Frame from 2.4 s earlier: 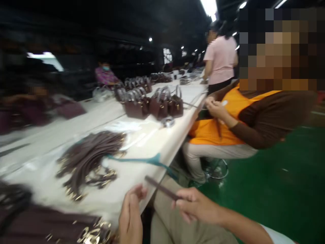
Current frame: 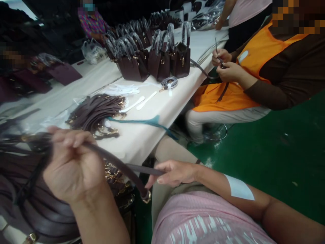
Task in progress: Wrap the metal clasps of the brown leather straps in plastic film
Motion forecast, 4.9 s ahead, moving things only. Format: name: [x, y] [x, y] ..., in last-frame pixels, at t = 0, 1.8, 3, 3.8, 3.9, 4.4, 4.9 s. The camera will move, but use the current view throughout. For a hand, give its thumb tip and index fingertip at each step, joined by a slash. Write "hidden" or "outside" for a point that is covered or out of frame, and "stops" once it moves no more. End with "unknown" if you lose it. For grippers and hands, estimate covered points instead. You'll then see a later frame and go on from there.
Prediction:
long brown leather strap: [150, 171] hidden [177, 163] [185, 172] [182, 175] [174, 178] [166, 174]
short brown strap with gold buckle: [112, 159] [151, 206] [165, 184] [158, 175] [158, 175] [162, 187] [166, 179]
left hand: [64, 135]/[52, 127] outside/[92, 243] [174, 183]/[178, 172] [159, 175]/[160, 166] [159, 175]/[161, 165] [173, 179]/[176, 173] [164, 174]/[167, 167]

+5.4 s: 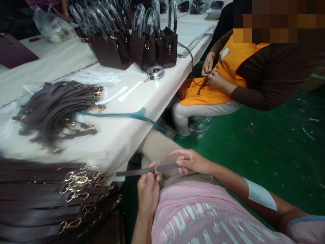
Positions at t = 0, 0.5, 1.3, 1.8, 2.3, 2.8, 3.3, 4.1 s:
long brown leather strap: [157, 169] [152, 171] [182, 152] [180, 158] [181, 164] [180, 172] [170, 181] [171, 162]
short brown strap with gold buckle: [153, 175] [156, 174] [155, 186] [153, 187] [154, 187] [153, 188] [153, 193] [151, 172]
left hand: [150, 172]/[153, 163] [155, 171]/[157, 163] [166, 169]/[168, 157] [171, 171]/[167, 164] [170, 170]/[168, 164] [170, 169]/[168, 162] [171, 169]/[171, 163] [149, 175]/[153, 170]
right hand: [176, 162]/[169, 157] [173, 158]/[170, 154] [172, 156]/[170, 161] [172, 164]/[172, 167] [173, 169]/[175, 173] [173, 175]/[171, 176] [173, 180]/[167, 171] [177, 163]/[171, 162]

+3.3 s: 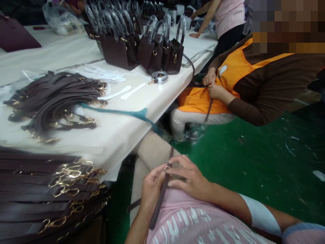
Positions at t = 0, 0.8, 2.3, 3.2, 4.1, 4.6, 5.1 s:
long brown leather strap: [165, 182] [167, 164] [185, 165] [164, 174] [161, 178] [156, 179] [156, 180]
short brown strap with gold buckle: [147, 193] [146, 173] [153, 183] [148, 185] [153, 183] [145, 186] [150, 184]
left hand: [167, 170]/[167, 165] [144, 176]/[147, 171] unknown
right hand: [168, 181]/[163, 171] [173, 165]/[167, 164] [149, 193]/[152, 188] [178, 198]/[163, 194] [165, 176]/[162, 176] [166, 175]/[165, 179] [158, 179]/[159, 177]

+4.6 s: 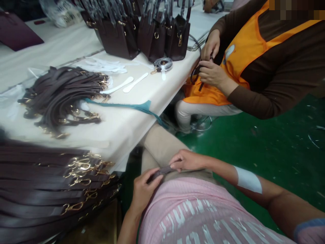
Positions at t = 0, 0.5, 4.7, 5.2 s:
left hand: [160, 176]/[159, 171] [167, 174]/[167, 169] [45, 128]/[36, 127] [37, 133]/[35, 126]
right hand: [172, 168]/[171, 172] [164, 172]/[165, 169] unknown

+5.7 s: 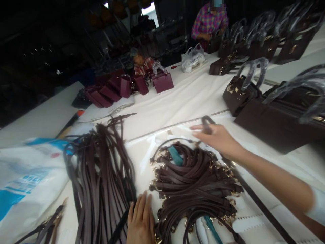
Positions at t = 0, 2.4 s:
long brown leather strap: [256, 200] [304, 207]
short brown strap with gold buckle: [207, 127] [235, 152]
left hand: [147, 213]/[151, 196] [155, 132]/[158, 116]
right hand: [192, 132]/[191, 129] [246, 163]/[238, 155]

